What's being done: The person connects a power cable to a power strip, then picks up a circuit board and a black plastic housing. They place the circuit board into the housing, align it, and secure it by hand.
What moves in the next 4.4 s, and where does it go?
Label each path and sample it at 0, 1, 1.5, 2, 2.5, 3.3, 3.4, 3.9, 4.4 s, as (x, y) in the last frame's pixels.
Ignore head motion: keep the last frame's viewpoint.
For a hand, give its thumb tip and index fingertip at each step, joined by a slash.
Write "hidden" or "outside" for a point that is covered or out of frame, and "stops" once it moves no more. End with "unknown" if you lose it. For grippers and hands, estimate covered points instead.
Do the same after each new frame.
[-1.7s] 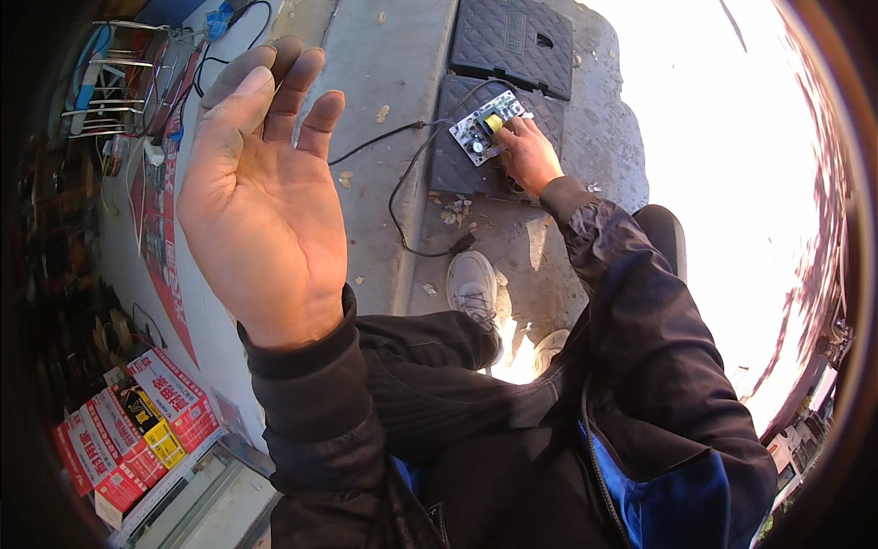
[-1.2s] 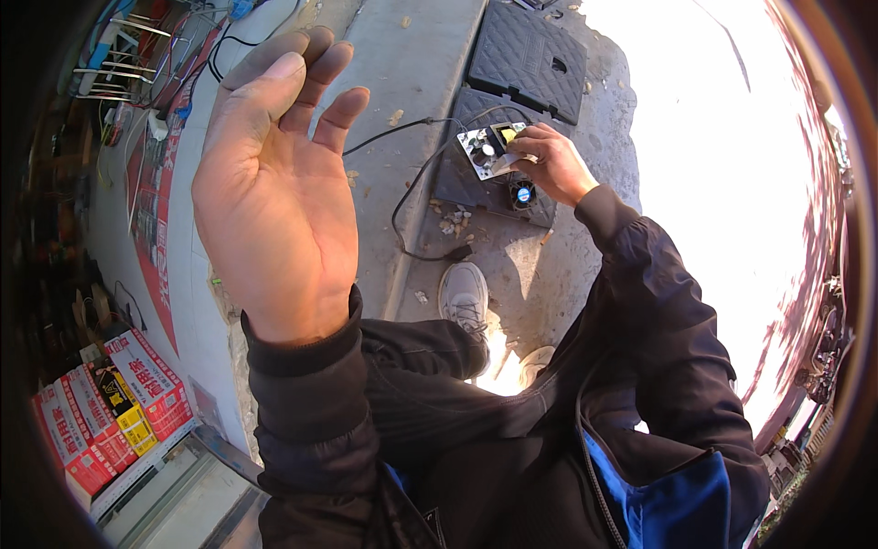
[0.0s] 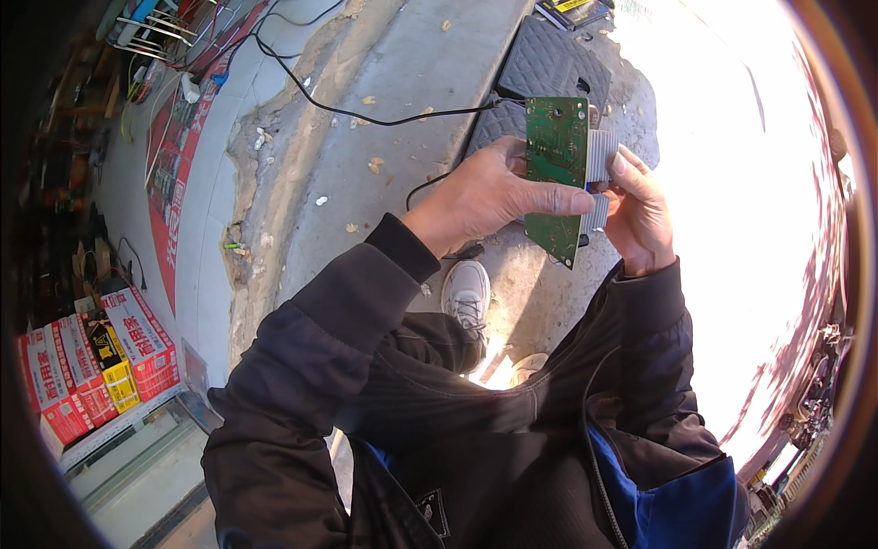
green circuit board with silver heatsinks and attached leads: (562, 176) (526, 137) (526, 141) (525, 138) (438, 72) hidden hidden hidden hidden
left hand: (587, 208)/(584, 168) (530, 189)/(491, 136) (510, 189)/(484, 131) (516, 191)/(487, 133) (432, 65)/(418, 56) unknown
right hand: (619, 160)/(590, 143) (559, 185)/(564, 177) (507, 194)/(509, 171) (540, 194)/(543, 179) (544, 202)/(550, 192) (422, 376)/(444, 222) (361, 407)/(368, 228) unknown

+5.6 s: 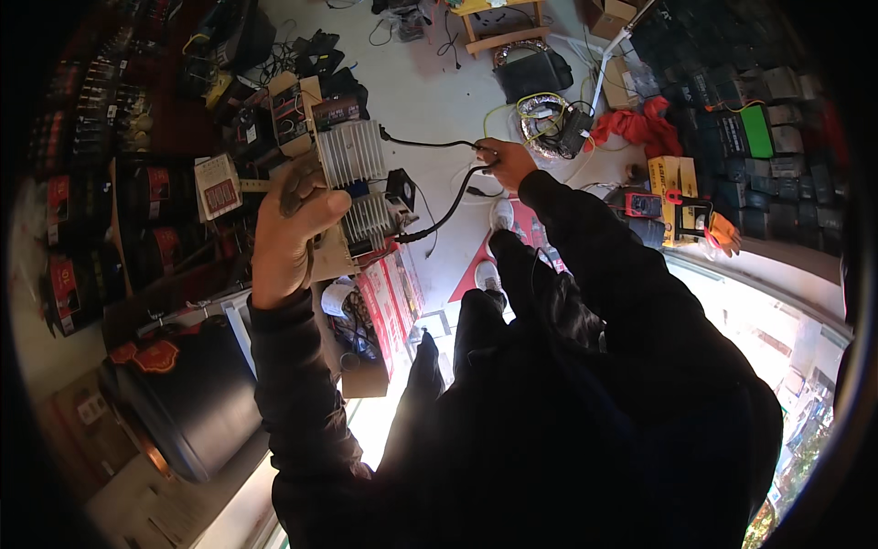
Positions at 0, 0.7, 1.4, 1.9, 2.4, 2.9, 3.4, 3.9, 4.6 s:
green circuit board with silver heatsinks and attached leads: (357, 189) (381, 154) (398, 195) (394, 208) (387, 230) (385, 235) (376, 169) (247, 9) outside
black power cord with plug: hidden (443, 208) (443, 208) (443, 223) (469, 217) (478, 214) hidden hidden hidden
left hand: (343, 191)/(332, 155) (383, 156)/(373, 151) (396, 192)/(389, 196) (392, 210)/(387, 210) (398, 237)/(391, 231) (398, 244)/(384, 237) (373, 178)/(358, 170) (227, 12)/(247, 11) outside
right hand: (480, 157)/(475, 153) (500, 197)/(503, 194) (483, 223)/(483, 230) (471, 189)/(477, 196) (485, 182)/(492, 185) (492, 189)/(500, 192) (430, 215)/(431, 223) (380, 59)/(379, 74) outside

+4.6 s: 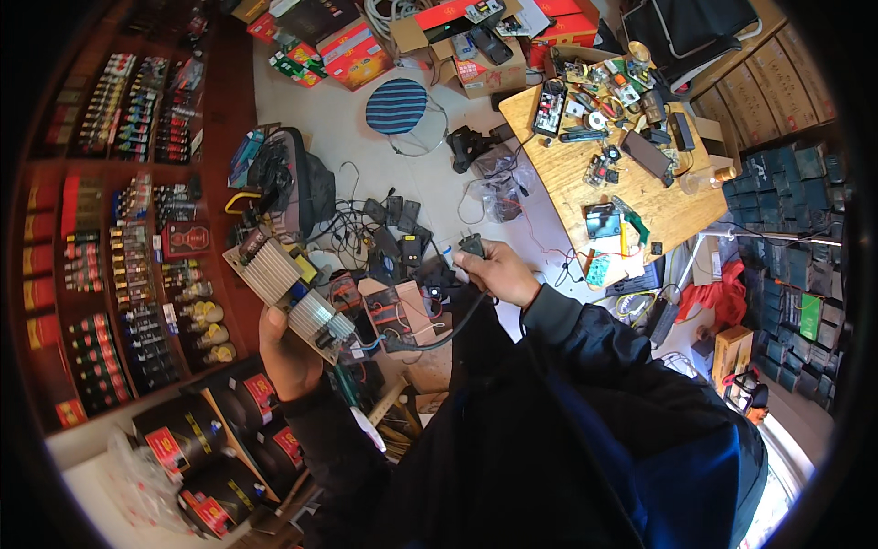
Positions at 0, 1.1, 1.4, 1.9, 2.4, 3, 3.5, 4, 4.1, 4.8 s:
green circuit board with silver heatsinks and attached leads: (291, 292) outside outside outside (471, 2) (470, 14) (447, 41) (455, 86) (454, 94) (456, 123)
left hand: (265, 310)/(286, 273) outside outside outside outside/(485, 9) (465, 3)/(484, 21) (442, 34)/(462, 53) (452, 78)/(469, 94) (450, 85)/(466, 100) (451, 119)/(461, 131)
right hand: (454, 255)/(465, 273) (479, 79)/(472, 90) (458, 63)/(452, 74) (447, 63)/(439, 75) (465, 108)/(454, 113) (425, 97)/(419, 101) (391, 124)/(389, 127) (391, 143)/(389, 145) (392, 148)/(394, 148) (399, 170)/(394, 169)

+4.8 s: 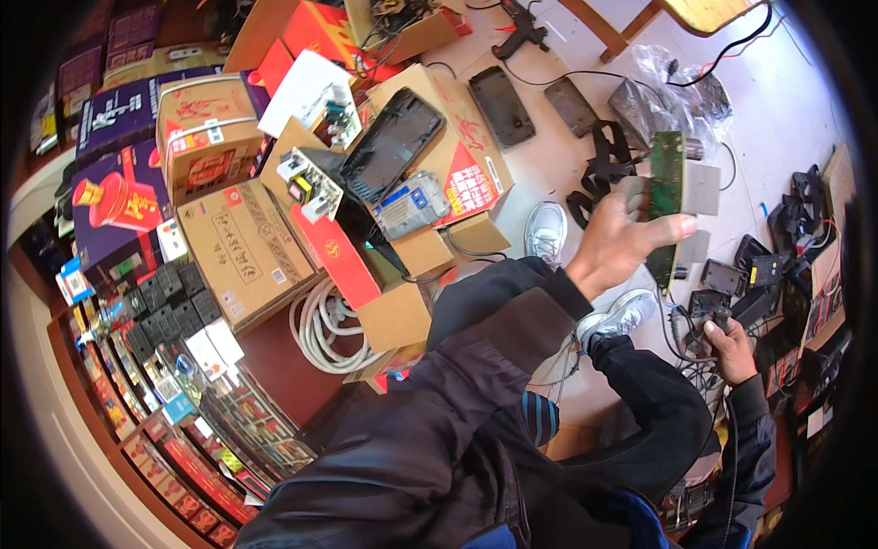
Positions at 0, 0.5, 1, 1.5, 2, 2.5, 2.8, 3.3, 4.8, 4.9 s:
green circuit board with silver heatsinks and attached leads: (675, 209) (710, 217) (686, 236) (640, 288) (636, 299) (580, 262) (530, 238) (551, 255) (600, 341) (605, 352)
black plastic housing shell: (502, 106) (502, 106) (502, 106) (502, 106) (502, 106) (502, 106) (502, 106) (551, 104) (717, 337) (717, 329)
left hand: (687, 225)/(676, 193) (723, 242)/(722, 204) (700, 266)/(684, 219) (642, 331)/(627, 256) (633, 350)/(628, 272) (583, 306)/(578, 243) (536, 268)/(530, 217) (552, 286)/(554, 233) (584, 358)/(646, 307) (588, 379)/(651, 319)
right hand: (708, 324)/(703, 335) (733, 282)/(726, 287) (690, 278)/(680, 274) (677, 257)/(676, 257) (676, 228)/(679, 225) (611, 156)/(611, 143) (544, 152)/(533, 134) (601, 143)/(598, 129) (715, 348)/(717, 329) (712, 343)/(716, 325)

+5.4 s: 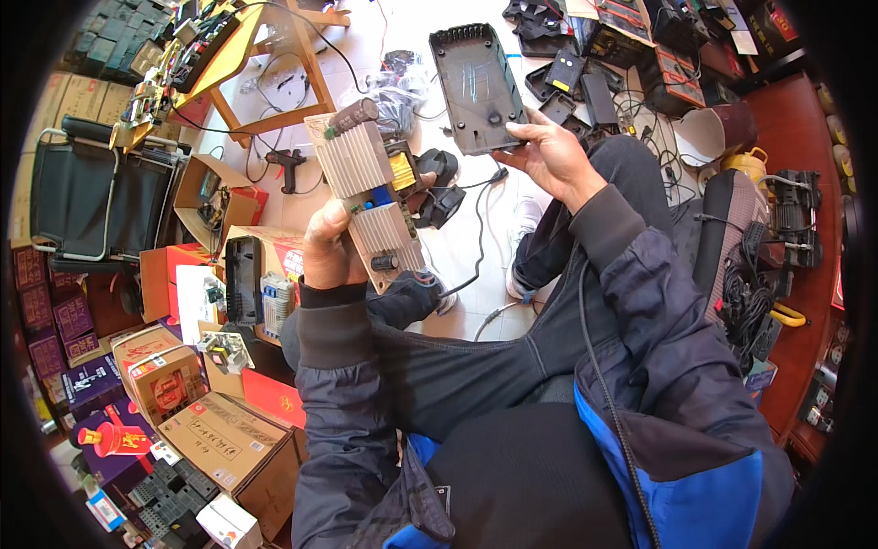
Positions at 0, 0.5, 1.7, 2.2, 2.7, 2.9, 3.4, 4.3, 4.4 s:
green circuit board with silver heatsinks and attached leads: (370, 196) (378, 199) (326, 169) (306, 172) (318, 171) (348, 171) (451, 199) (452, 192) (453, 192)
black plastic housing shell: (479, 89) (474, 80) (530, 82) (480, 137) (498, 111) (516, 67) (426, 66) (449, 219) (450, 219)
left hand: (336, 203)/(393, 157) (346, 207)/(397, 160) (289, 181)/(331, 141) (267, 181)/(307, 136) (280, 181)/(326, 139) (312, 178)/(360, 139) (414, 213)/(466, 169) (430, 167)/(474, 183) (434, 169)/(474, 184)
right hand: (512, 125)/(507, 105) (513, 129)/(513, 102) (562, 135)/(552, 98) (525, 179)/(517, 138) (572, 86)/(563, 71) (553, 4)/outside (394, 51)/(390, 17) (446, 122)/(431, 133) (448, 123)/(435, 135)

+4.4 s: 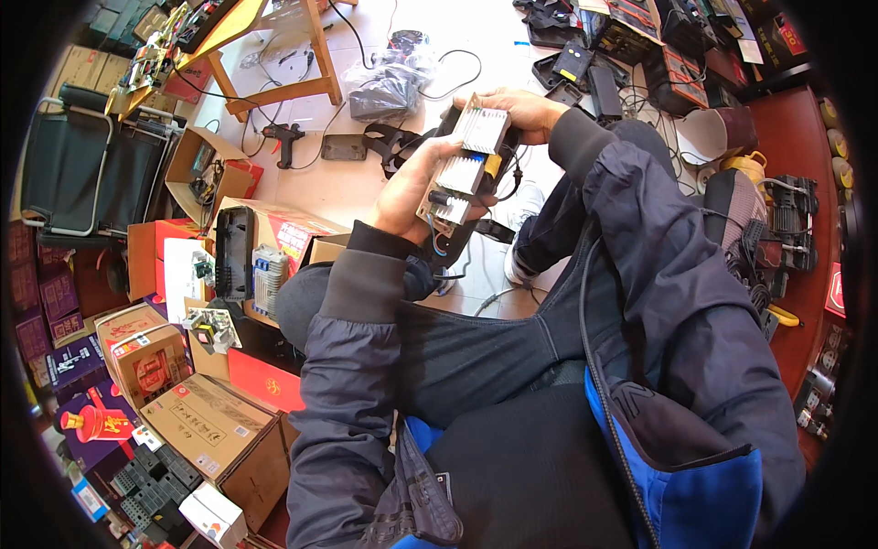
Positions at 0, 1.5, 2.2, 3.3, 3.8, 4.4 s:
green circuit board with silver heatsinks and attached leads: (466, 162) (490, 190) (483, 185) (468, 154) (463, 165) (464, 164)
black plastic housing shell: (460, 192) (471, 210) (493, 199) (456, 163) stops
left hand: (450, 136)/(487, 157) (473, 172)/(481, 175) (449, 159)/(471, 155) (409, 132)/(454, 125) (422, 140)/(458, 134) (424, 148)/(461, 140)
right hand: (462, 96)/(446, 108) (479, 118)/(470, 127) (482, 90)/(472, 101) (496, 163)/(488, 115) (492, 172)/(484, 126) (493, 171)/(481, 123)

